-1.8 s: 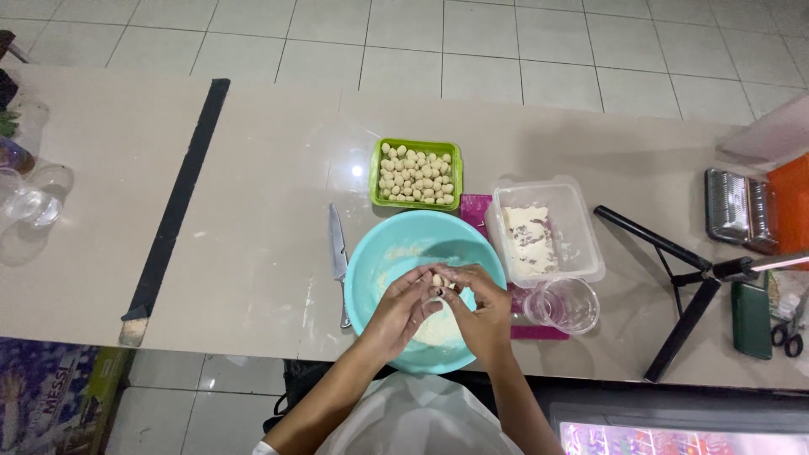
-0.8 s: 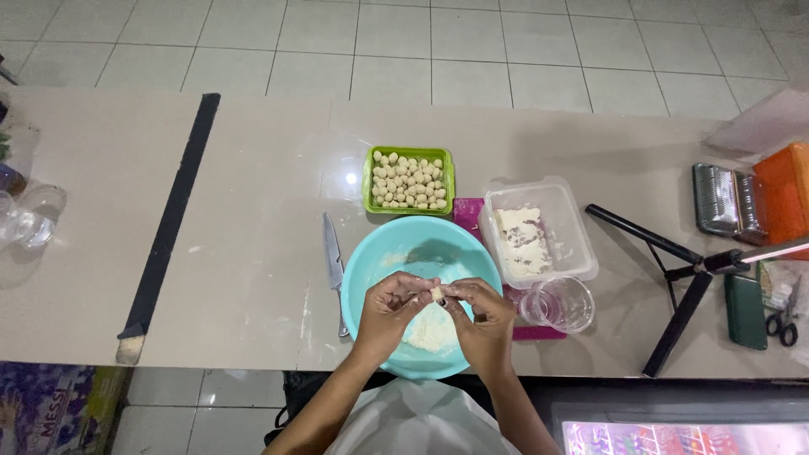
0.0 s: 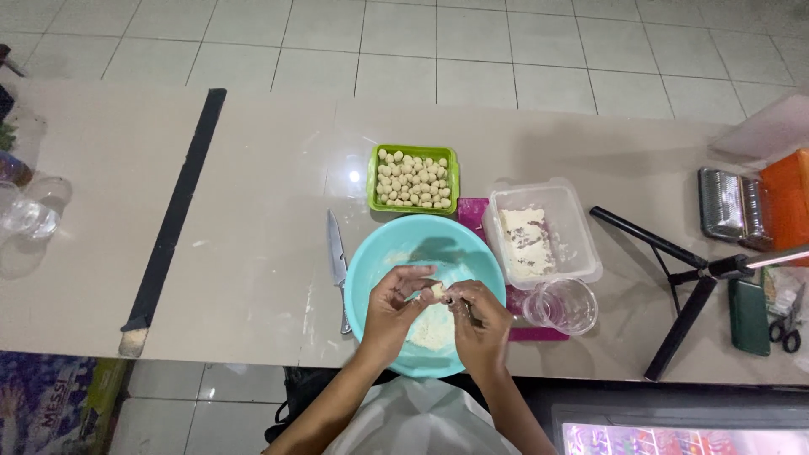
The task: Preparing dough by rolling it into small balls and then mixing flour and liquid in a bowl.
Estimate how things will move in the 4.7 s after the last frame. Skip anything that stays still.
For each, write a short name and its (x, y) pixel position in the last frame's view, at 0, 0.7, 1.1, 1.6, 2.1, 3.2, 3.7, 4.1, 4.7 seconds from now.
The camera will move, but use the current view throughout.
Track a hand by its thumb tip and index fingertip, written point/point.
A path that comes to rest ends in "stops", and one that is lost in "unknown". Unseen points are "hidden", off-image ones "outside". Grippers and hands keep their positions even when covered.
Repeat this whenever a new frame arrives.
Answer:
left hand: (430, 291)/(430, 276) (429, 297)/(424, 271) (431, 301)/(434, 289) (429, 299)/(426, 289) (431, 300)/(425, 289) (393, 276)/(419, 250) (412, 302)/(441, 286) (387, 275)/(415, 251) (398, 295)/(434, 276)
right hand: (451, 299)/(449, 293) (445, 304)/(443, 296) (446, 303)/(446, 293) (449, 303)/(450, 289) (456, 300)/(453, 287) (400, 327)/(397, 281) (388, 321)/(383, 276) (391, 313)/(382, 275) (394, 304)/(385, 262)

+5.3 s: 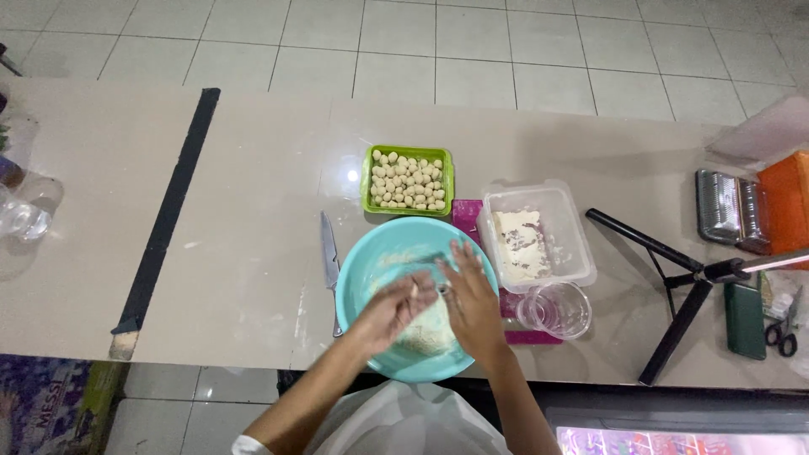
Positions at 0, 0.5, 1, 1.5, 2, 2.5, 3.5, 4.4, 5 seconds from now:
clear square plastic container: (537, 235) (537, 235) (537, 235) (537, 235) (537, 235) (537, 235) (504, 206) (457, 233) (435, 270)
left hand: (410, 280)/(425, 275) (398, 170)/(398, 159) (408, 251)/(409, 225) (418, 358)/(429, 291) (404, 319)/(426, 284) (418, 329)/(427, 284) (439, 291)/(424, 245) (390, 276)/(384, 227) (385, 274)/(383, 247)
right hand: (439, 290)/(432, 259) (459, 316)/(451, 301) (478, 314)/(475, 302) (449, 330)/(444, 317) (429, 354)/(418, 326) (517, 278)/(530, 256) (560, 218)/(566, 227) (496, 283)/(504, 294) (457, 320)/(460, 322)

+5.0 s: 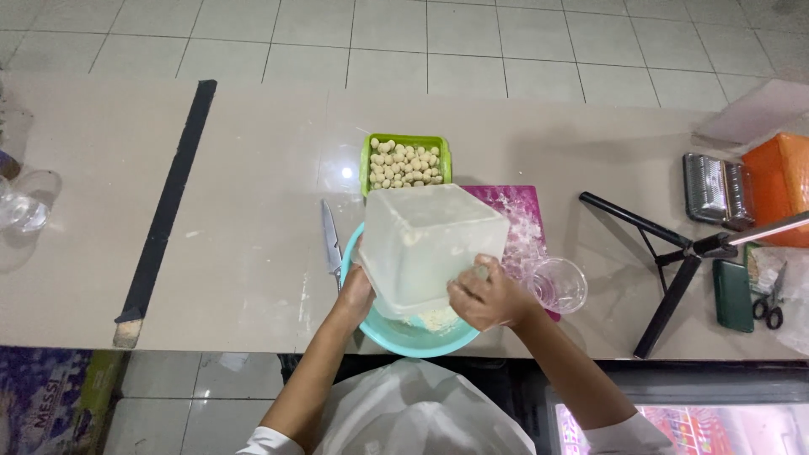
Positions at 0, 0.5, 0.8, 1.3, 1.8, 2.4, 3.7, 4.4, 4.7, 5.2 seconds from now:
clear square plastic container: (432, 246) (430, 247) (451, 209) (444, 221) (439, 241) (447, 234) (522, 193) stops
clear plastic cup: (555, 286) (555, 286) (555, 286) (555, 286) (555, 286) (555, 286) (555, 286) (550, 283) (518, 266) (477, 253)
left hand: (384, 251)/(380, 227) (382, 251)/(379, 237) (387, 255)/(378, 226) (352, 232)/(391, 223) (346, 238)/(388, 228) (353, 234)/(403, 228) (412, 283)/(422, 272) (393, 294)/(394, 272) (386, 283)/(389, 267) (384, 281)/(391, 268)
right hand: (456, 292)/(458, 293) (453, 290)/(454, 292) (485, 255)/(486, 263) (472, 267)/(471, 271) (452, 293)/(455, 294) (468, 280)/(475, 287) (595, 257)/(590, 247) (522, 294)/(555, 267) (492, 286)/(529, 244) (471, 268)/(485, 229)

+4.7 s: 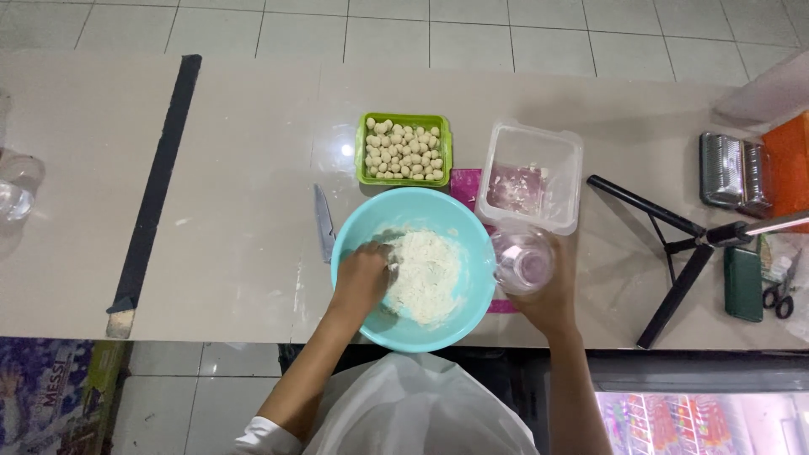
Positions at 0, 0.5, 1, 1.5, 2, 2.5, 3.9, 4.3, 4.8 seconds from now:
clear plastic cup: (522, 260) (478, 246) (464, 244) (458, 244) (460, 244) (529, 244) (539, 253) stops
left hand: (384, 269)/(387, 253) (382, 268)/(389, 255) (379, 269)/(389, 253) (379, 269)/(390, 252) (382, 270)/(391, 253) (399, 276)/(392, 242) (381, 269)/(383, 258) (381, 273)/(379, 261) (382, 275)/(382, 271)
right hand: (494, 275)/(535, 231) (472, 257)/(488, 216) (467, 252)/(474, 210) (459, 251)/(457, 205) (458, 244)/(460, 202) (491, 257)/(545, 217) (411, 275)/(390, 255) (429, 272)/(426, 249) (413, 276)/(413, 251)

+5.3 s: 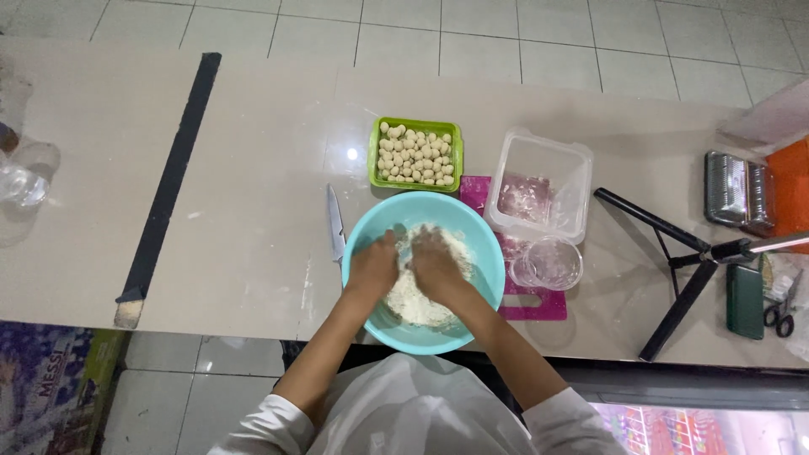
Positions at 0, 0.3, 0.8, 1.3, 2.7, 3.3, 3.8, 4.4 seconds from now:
left hand: (390, 260)/(391, 247) (393, 241)/(412, 220) (404, 236)/(428, 220) (400, 247)/(412, 245) (400, 250)/(405, 252) (404, 250)/(407, 253) stops
right hand: (421, 266)/(415, 242) (407, 295)/(398, 285) (394, 318)/(379, 296) (426, 285)/(426, 258) (438, 305)/(414, 293) (452, 290)/(438, 283) (462, 308)/(447, 306) (458, 265)/(449, 253)

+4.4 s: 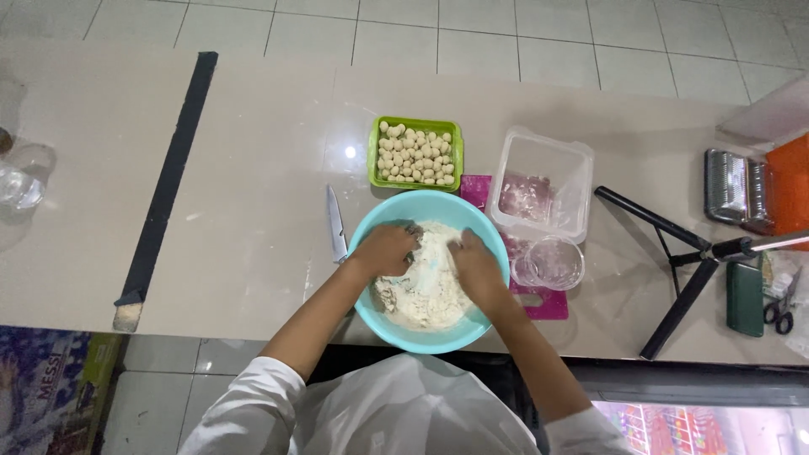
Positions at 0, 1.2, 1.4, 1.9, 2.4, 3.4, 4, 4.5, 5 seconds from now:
left hand: (403, 260)/(408, 254) (412, 259)/(424, 243) (411, 257)/(426, 245) (409, 254)/(419, 246) (407, 247)/(418, 247) (407, 304)/(419, 258) (396, 285)/(410, 273) (411, 299)/(407, 281) (396, 292)/(407, 277)
right hand: (458, 268)/(449, 256) (458, 288)/(434, 279) (454, 283)/(438, 258) (434, 275)/(432, 257) (442, 294)/(424, 284) (442, 298)/(428, 260) (446, 286)/(444, 277) (442, 299)/(429, 280) (439, 292)/(437, 277)

